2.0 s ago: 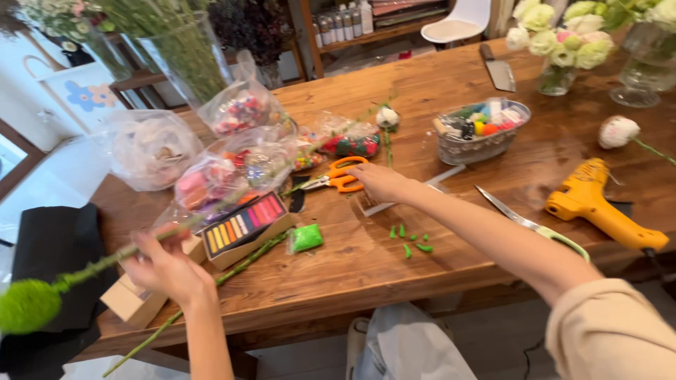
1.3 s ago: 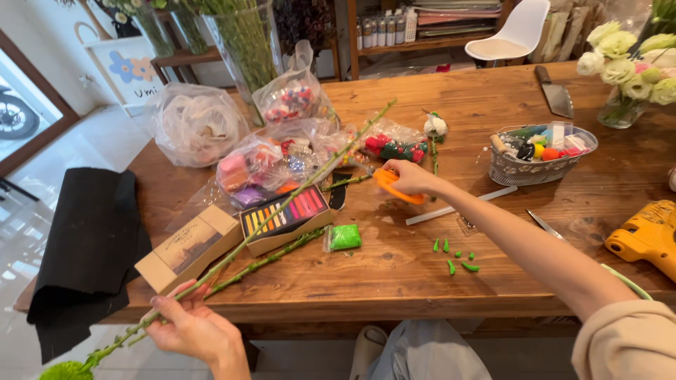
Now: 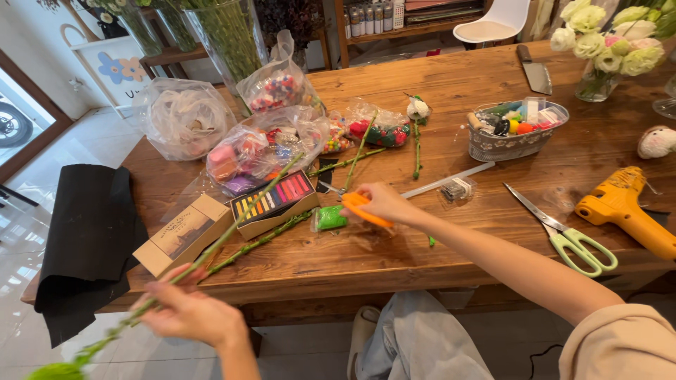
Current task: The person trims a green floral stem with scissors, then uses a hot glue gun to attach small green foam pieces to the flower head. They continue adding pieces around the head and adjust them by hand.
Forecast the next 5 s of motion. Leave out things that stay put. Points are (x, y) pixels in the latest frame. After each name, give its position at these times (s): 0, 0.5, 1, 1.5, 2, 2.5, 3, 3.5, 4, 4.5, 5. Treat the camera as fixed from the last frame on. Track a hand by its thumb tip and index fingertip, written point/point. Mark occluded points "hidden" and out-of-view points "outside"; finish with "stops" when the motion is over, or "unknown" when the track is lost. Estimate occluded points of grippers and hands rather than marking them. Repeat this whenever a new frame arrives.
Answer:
green pompom flower on stem: (57, 374) (74, 254) (425, 192) (475, 190) (459, 204) (441, 201) (454, 218) (445, 224) (439, 221) (443, 228) (433, 233)
orange-handled scissors: (357, 205) (354, 218) (370, 218) stops
left hand: (148, 288)/(159, 293) (215, 273)/(221, 279) (446, 268)/(443, 276) (476, 268)/(471, 280) (470, 276)/(476, 284) (447, 266)/(464, 262) (442, 274)/(458, 279) (448, 287)/(457, 291) (447, 286)/(434, 289) (450, 292)/(436, 294) (443, 291)/(432, 293)
right hand: (342, 216)/(352, 209) (351, 227)/(367, 213) (443, 266)/(434, 264) (480, 248)/(471, 240) (478, 249)/(469, 242) (479, 250)/(470, 245) (477, 252)/(468, 244) (477, 254)/(469, 246) (475, 256)/(468, 252) stops

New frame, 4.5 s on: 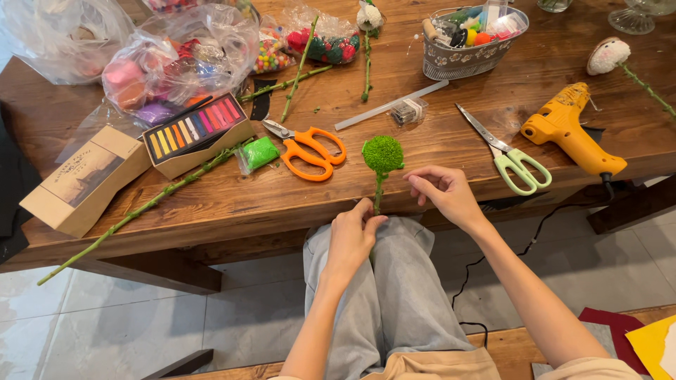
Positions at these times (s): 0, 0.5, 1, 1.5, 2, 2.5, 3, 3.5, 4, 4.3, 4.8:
green pompom flower on stem: (382, 155) (373, 161) (373, 164) (395, 164) (386, 162) stops
yellow hot glue gun: (565, 127) (565, 127) (565, 127) (565, 127) (565, 127) (568, 118) (665, 101) (553, 143) (527, 142) (524, 142) (521, 144)
small green foam piece: (366, 149) (366, 149) (366, 149) (366, 149) hidden hidden hidden (381, 125) (417, 84) (430, 85) (435, 86)
left hand: (389, 220)/(376, 223) (382, 219)/(372, 223) (378, 218)/(369, 225) (389, 223)/(379, 224) (350, 190)/(358, 186) (385, 141)/(383, 143) (393, 152)/(393, 152) (388, 131)/(386, 128) (412, 88)/(413, 82) (423, 88)/(423, 81) (428, 88)/(428, 80)
right hand: (413, 183)/(406, 179) (414, 183)/(407, 178) (414, 184)/(407, 180) (435, 166)/(428, 159) (514, 145)/(505, 135) (561, 153)/(596, 138) (614, 151)/(623, 128) (533, 195)/(520, 173) (510, 198)/(493, 182) (516, 188)/(494, 188) (517, 178)/(493, 183)

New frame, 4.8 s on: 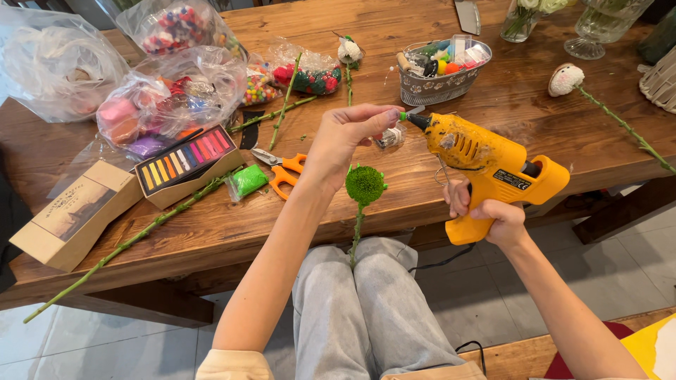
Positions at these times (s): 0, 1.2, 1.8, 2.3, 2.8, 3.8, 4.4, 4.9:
yellow hot glue gun: (491, 165) (486, 169) (460, 163) (420, 158) (416, 158) (428, 157) (510, 163) (505, 157)
translucent glue stick: (415, 111) (415, 111) (415, 111) (415, 111) (415, 111) (415, 111) (381, 131) (309, 85)
small green foam piece: (402, 116) (397, 116) (355, 166) (358, 170) (357, 170) (351, 173) stops
left hand: (397, 119)/(397, 111) (392, 120)/(393, 112) (351, 171)/(355, 160) (357, 173)/(359, 164) (355, 175)/(358, 167) (360, 166)/(361, 158) (359, 147)/(359, 142) (304, 139)/(303, 85)
right hand: (488, 197)/(467, 202) (476, 220)/(464, 210) (420, 195)/(438, 180) (374, 201)/(398, 177) (371, 202)/(390, 176) (386, 190)/(403, 175) (466, 186)/(477, 177) (461, 183)/(478, 179)

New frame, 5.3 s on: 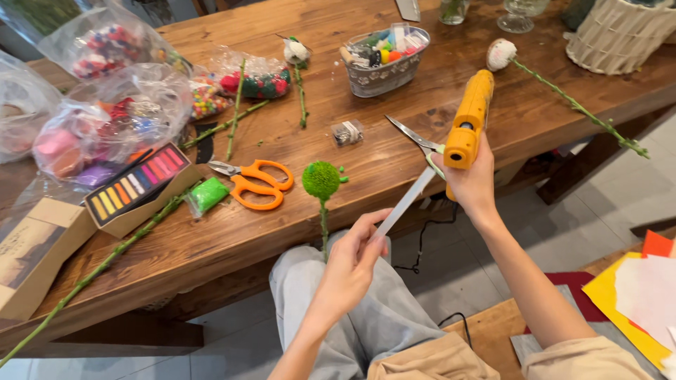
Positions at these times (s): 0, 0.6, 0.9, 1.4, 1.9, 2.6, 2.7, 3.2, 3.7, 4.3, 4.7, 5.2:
yellow hot glue gun: (469, 122) (454, 129) (436, 134) (436, 133) (462, 111) (458, 106) (455, 111) (465, 107) (466, 108) (474, 113) (474, 101) (551, 82)
translucent glue stick: (399, 209) (395, 219) (368, 247) (385, 263) (378, 225) (391, 227) (394, 242) (392, 223) (387, 231) (419, 256) (411, 220) (644, 110)
left hand: (380, 242)/(396, 218) (396, 226)/(402, 206) (401, 217)/(401, 215) (404, 194)/(421, 205) (407, 192)/(413, 195) (410, 195)/(415, 200) (414, 203)/(426, 208) (421, 186)/(412, 181) (433, 187)/(425, 189) (429, 183)/(450, 190) (423, 172)/(437, 187) (310, 153)/(321, 152)
right hand: (434, 158)/(458, 147) (428, 167)/(449, 146) (420, 182)/(439, 156) (421, 183)/(438, 155) (442, 161)/(459, 137) (444, 156)/(465, 128) (443, 161)/(464, 134) (455, 161)/(473, 128) (462, 168)/(478, 129) (455, 165)/(475, 139) (461, 151)/(481, 125) (517, 125)/(508, 91)

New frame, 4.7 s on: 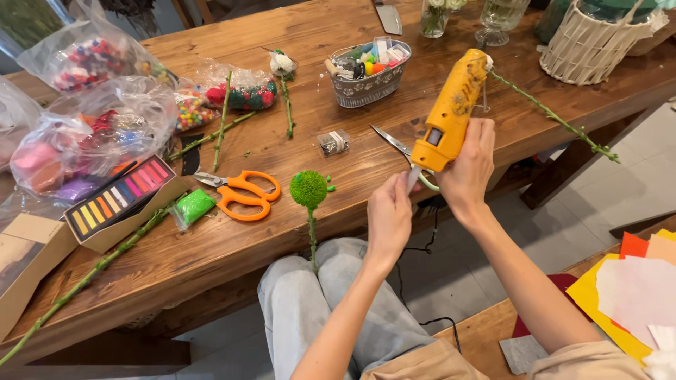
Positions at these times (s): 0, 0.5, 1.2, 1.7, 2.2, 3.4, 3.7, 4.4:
yellow hot glue gun: (451, 111) (522, 92) (432, 170) (429, 172) (420, 163) (418, 169) (412, 156) (350, 160)
translucent glue stick: (393, 227) (607, 119) (539, 196) (541, 194) (537, 187) (535, 182) (526, 214) (418, 273)
small green foam piece: hidden hidden hidden (313, 148) (313, 123) (316, 128) (295, 144) (296, 172)
left hand: (404, 180)/(419, 194) (291, 163)/(302, 162) (332, 176)/(335, 171) (322, 158)/(318, 152) (324, 135)/(320, 126) (330, 137)/(326, 128) (309, 155)/(306, 142) (312, 170)/(313, 163)
right hand: (441, 159)/(459, 134) (493, 134)/(483, 101) (425, 209)/(415, 190) (423, 212)/(411, 194) (418, 217)/(403, 196) (419, 221)/(403, 204) (393, 198)/(396, 177) (315, 191)/(331, 173)

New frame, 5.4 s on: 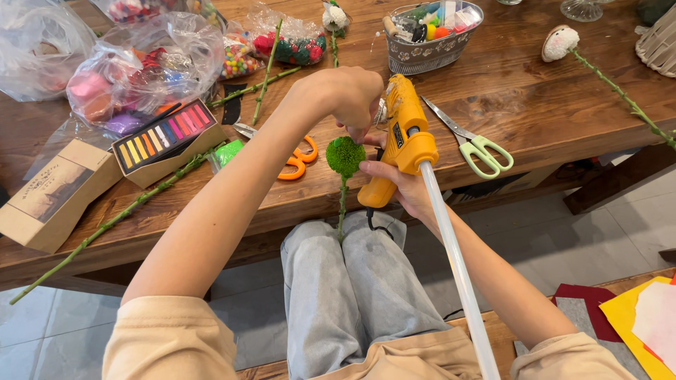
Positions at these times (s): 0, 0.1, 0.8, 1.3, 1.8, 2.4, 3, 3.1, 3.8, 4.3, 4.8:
green pompom flower on stem: (345, 156) (344, 156) (346, 157) (366, 151) stops
yellow hot glue gun: (405, 132) (407, 131) (408, 130) (461, 128) (514, 138) (499, 142) (501, 136) (502, 137) (471, 178) (459, 184) (464, 178)
translucent glue stick: (457, 269) (459, 267) (460, 267) (572, 262) (638, 219) (621, 228) (612, 215) (614, 218) (601, 217) (600, 206) (597, 199)
small green foam piece: (358, 145) (358, 145) (358, 143) (380, 136) stops
small green foam piece: hidden hidden hidden hidden hidden hidden (340, 144) (341, 144) (333, 156) (342, 158) (358, 155)
left hand: (353, 141)/(358, 132) (353, 141)/(358, 134) (354, 139)/(358, 138) (340, 120)/(346, 120) (329, 138)/(331, 131) (320, 161)/(328, 149) (338, 147)/(337, 146) (337, 148)/(337, 147) (333, 168)/(332, 155) (342, 171)/(342, 155) (355, 166)/(357, 150)
right hand: (365, 168)/(367, 142) (366, 167)/(373, 143) (366, 168)/(369, 143) (429, 162)/(428, 136) (487, 166)/(477, 152) (469, 170)/(462, 155) (472, 166)/(466, 151) (472, 168)/(465, 153) (447, 220)/(439, 207) (448, 226)/(441, 212) (457, 227)/(445, 211)

